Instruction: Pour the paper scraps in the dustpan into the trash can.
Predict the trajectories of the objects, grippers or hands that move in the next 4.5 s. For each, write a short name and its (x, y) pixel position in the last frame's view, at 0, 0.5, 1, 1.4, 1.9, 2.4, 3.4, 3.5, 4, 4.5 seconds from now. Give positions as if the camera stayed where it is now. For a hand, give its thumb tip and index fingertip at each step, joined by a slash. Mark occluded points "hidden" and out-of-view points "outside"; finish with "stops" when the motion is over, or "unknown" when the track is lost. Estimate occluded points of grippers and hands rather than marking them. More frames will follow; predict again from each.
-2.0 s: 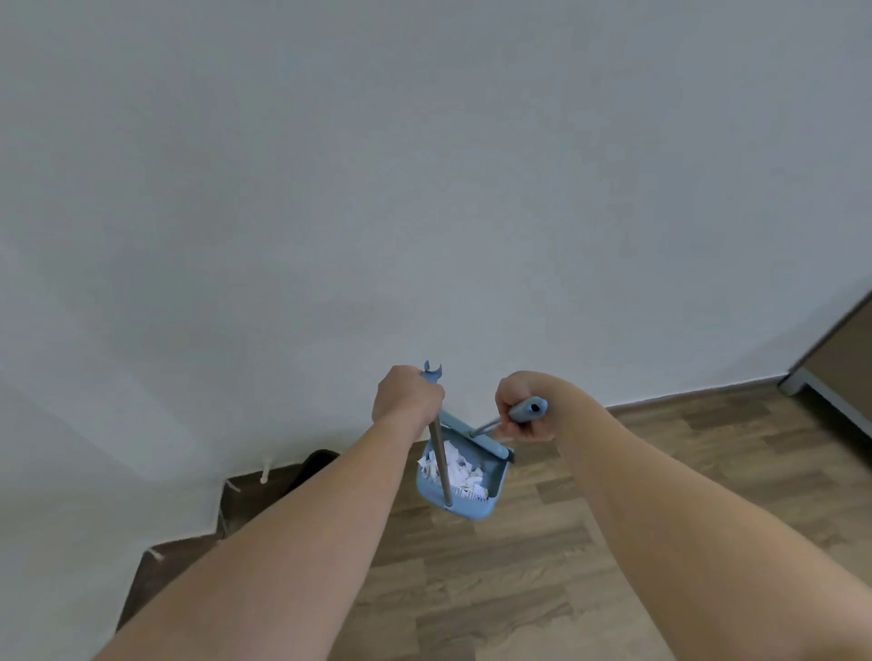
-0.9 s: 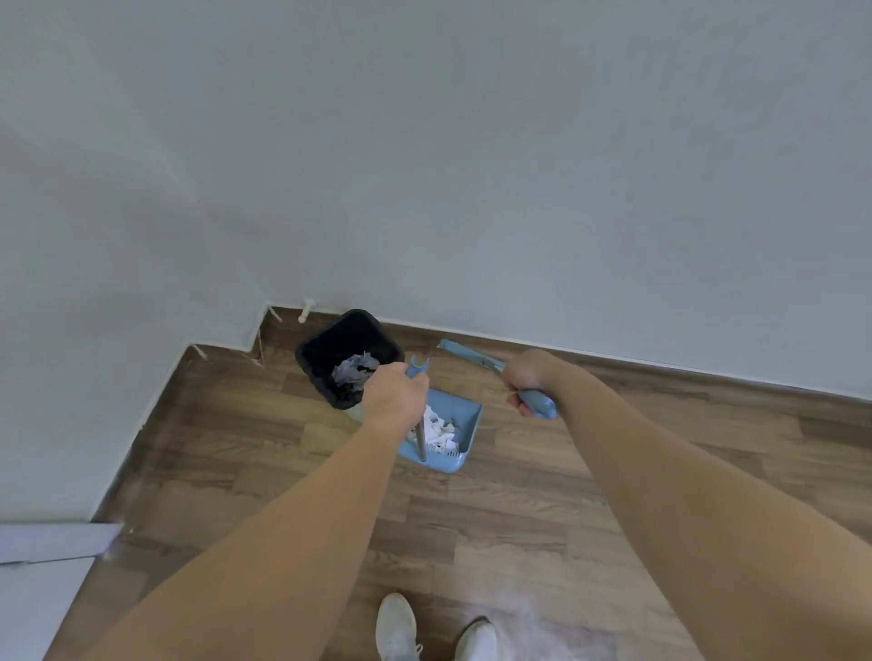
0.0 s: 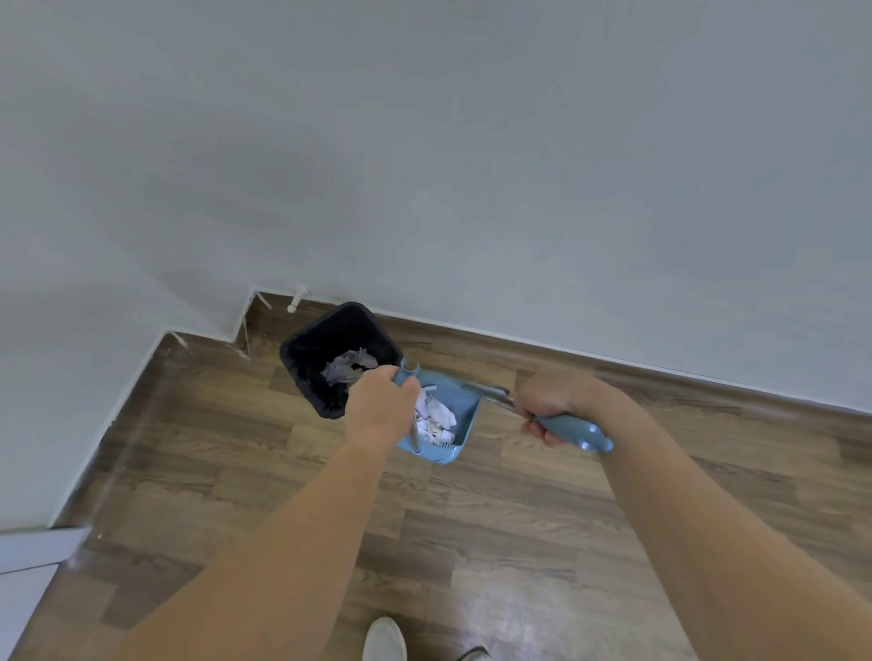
blue long-handled dustpan: (444, 431) (435, 440) (440, 467) (457, 525) outside hidden hidden outside outside (137, 474)
blue broom with metal shaft: (501, 398) (477, 414) (481, 463) (521, 429) (703, 387) hidden hidden hidden (183, 570) (254, 595)
white paper scraps: (435, 418) (431, 423) (444, 460) (465, 524) outside hidden hidden hidden outside (34, 557)
left hand: (406, 380)/(405, 398) (407, 378)/(408, 398) (425, 416)/(435, 410) (456, 412)/(472, 400) (625, 239)/(623, 257) unknown
right hand: (536, 408)/(525, 418) (484, 405)/(471, 412) (485, 453)/(471, 459) (523, 381)/(524, 403) (775, 153)/(706, 250) unknown

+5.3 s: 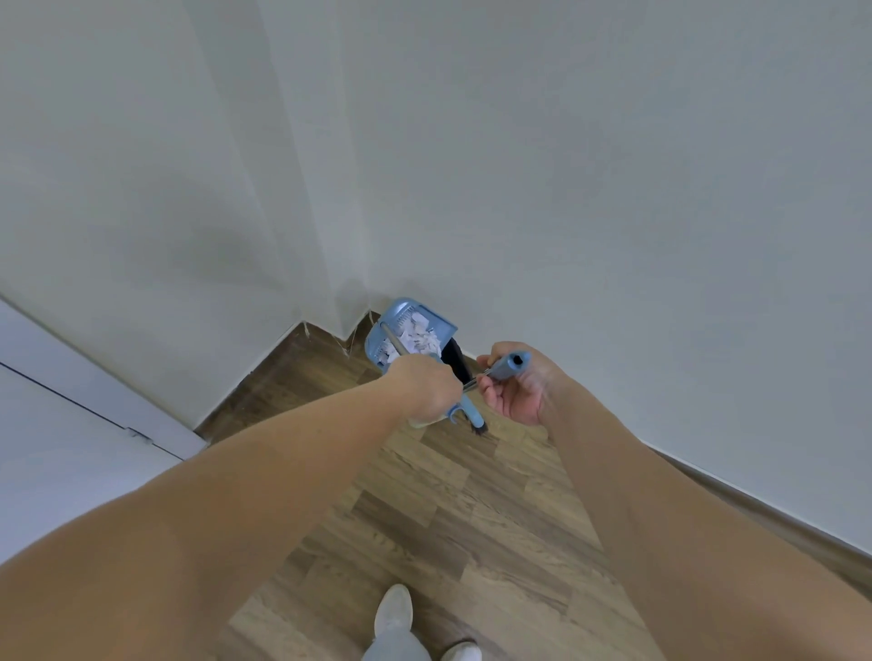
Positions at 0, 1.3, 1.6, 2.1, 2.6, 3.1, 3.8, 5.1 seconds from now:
blue long-handled dustpan: (406, 333) (437, 340) (436, 340) (439, 341) (433, 332) (429, 360) (472, 371) (551, 402)
blue broom with metal shaft: (478, 380) (508, 391) (499, 384) (501, 388) (503, 322) (482, 290) (533, 257) (631, 279)
white paper scraps: (411, 338) (429, 367) (437, 384) stops
left hand: (428, 391)/(422, 403) (435, 453)/(449, 457) (428, 454)/(440, 463) (453, 401)/(451, 411) (431, 261)/(442, 269) (452, 237)/(436, 254) (514, 229)/(533, 228) (657, 213)/(679, 222)
right hand: (485, 368)/(482, 366) (513, 393)/(509, 386) (505, 392)/(501, 384) (506, 385)/(503, 383) (514, 301)/(513, 303) (494, 235)/(485, 254) (539, 156)/(532, 176) (683, 148)/(664, 181)

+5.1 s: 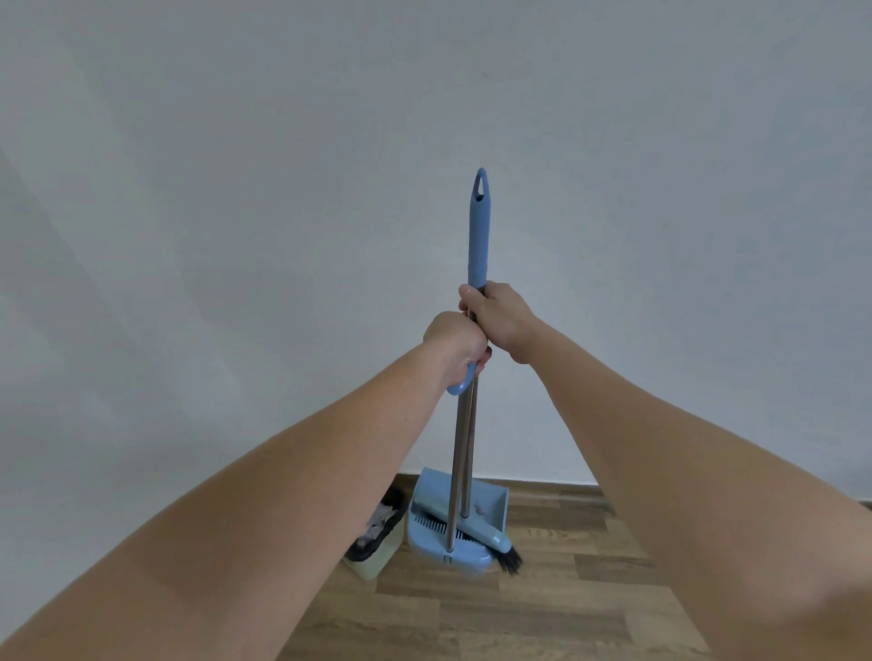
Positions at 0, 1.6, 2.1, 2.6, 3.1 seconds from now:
blue long-handled dustpan: (454, 523) (493, 464) (486, 479) (480, 492) (478, 476)
blue broom with metal shaft: (473, 388) (492, 403) (483, 420) (482, 430) (469, 434)
left hand: (470, 332)/(485, 337) (491, 414)/(494, 422) unknown
right hand: (464, 286)/(463, 310) (483, 390)/(487, 394) (479, 422)/(477, 427) (475, 437)/(476, 439) (470, 438)/(474, 430)

